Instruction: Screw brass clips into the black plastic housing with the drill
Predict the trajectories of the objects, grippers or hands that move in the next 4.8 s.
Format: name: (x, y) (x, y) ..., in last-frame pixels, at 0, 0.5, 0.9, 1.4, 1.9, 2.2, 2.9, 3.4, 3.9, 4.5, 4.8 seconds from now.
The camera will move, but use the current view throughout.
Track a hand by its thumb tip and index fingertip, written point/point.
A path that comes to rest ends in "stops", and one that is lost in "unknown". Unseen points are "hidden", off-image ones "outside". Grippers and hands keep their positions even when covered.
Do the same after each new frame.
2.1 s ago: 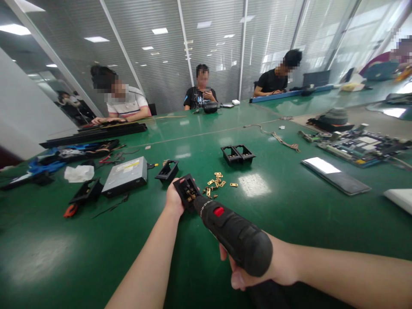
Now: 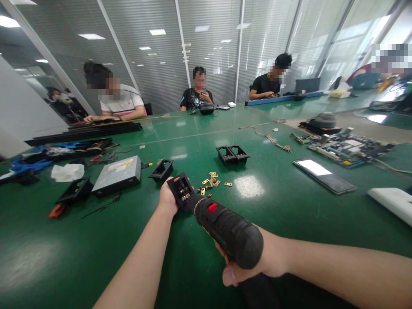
right hand: (227, 306)/(228, 264) (228, 308)/(206, 248) (226, 301)/(230, 261) (223, 292)/(231, 262) (223, 303)/(222, 274) (224, 300)/(220, 268) (226, 304)/(215, 274) (229, 305)/(228, 273) (230, 299)/(231, 269) (245, 307)/(202, 247) (241, 307)/(216, 264)

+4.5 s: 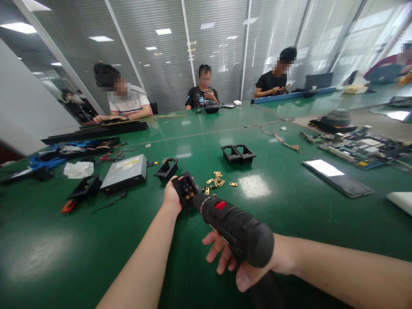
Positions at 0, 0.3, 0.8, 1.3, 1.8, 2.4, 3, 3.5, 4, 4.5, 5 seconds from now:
black cordless drill: (236, 227) (236, 228) (236, 229) (236, 231) (235, 231) (233, 235) (237, 226) (235, 231) (233, 227) (230, 233) (228, 237)
right hand: outside/(207, 248) outside/(221, 266) (240, 300)/(228, 264) outside/(229, 267) outside/(226, 266) (230, 280)/(217, 237) (236, 259)/(232, 237) (240, 267)/(237, 246) (232, 277)/(238, 259) (232, 277)/(232, 260) (231, 278)/(221, 250)

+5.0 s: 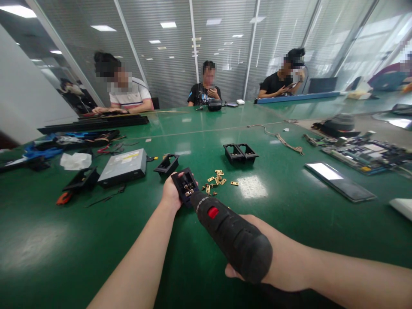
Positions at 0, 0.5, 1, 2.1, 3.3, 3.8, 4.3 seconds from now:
right hand: (231, 280)/(222, 250) (229, 277)/(222, 248) (230, 286)/(221, 247) (230, 288)/(218, 251) (234, 282)/(227, 256) (234, 286)/(227, 258) (232, 281)/(227, 258)

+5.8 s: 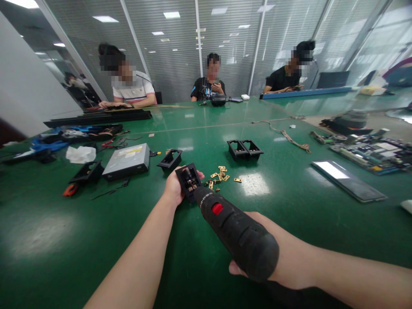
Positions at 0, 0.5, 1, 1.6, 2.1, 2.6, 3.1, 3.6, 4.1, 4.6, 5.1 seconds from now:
right hand: (235, 275)/(224, 241) (236, 277)/(225, 244) (235, 276)/(223, 243) (235, 276)/(223, 244) (236, 276)/(225, 247) (235, 277)/(221, 243) (235, 275)/(230, 251) (235, 272)/(228, 247) (237, 276)/(236, 253) (236, 273)/(236, 250) (234, 272)/(234, 249)

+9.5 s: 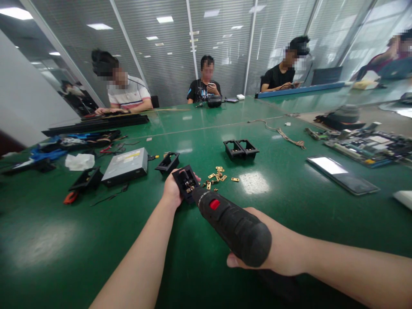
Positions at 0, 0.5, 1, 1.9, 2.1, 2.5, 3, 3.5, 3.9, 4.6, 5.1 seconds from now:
right hand: (233, 270)/(229, 246) (232, 273)/(229, 247) (230, 271)/(229, 248) (233, 273)/(228, 248) (232, 274)/(228, 246) (233, 278)/(224, 245) (231, 278)/(230, 247) (230, 280)/(229, 246) (231, 278)/(228, 245) stops

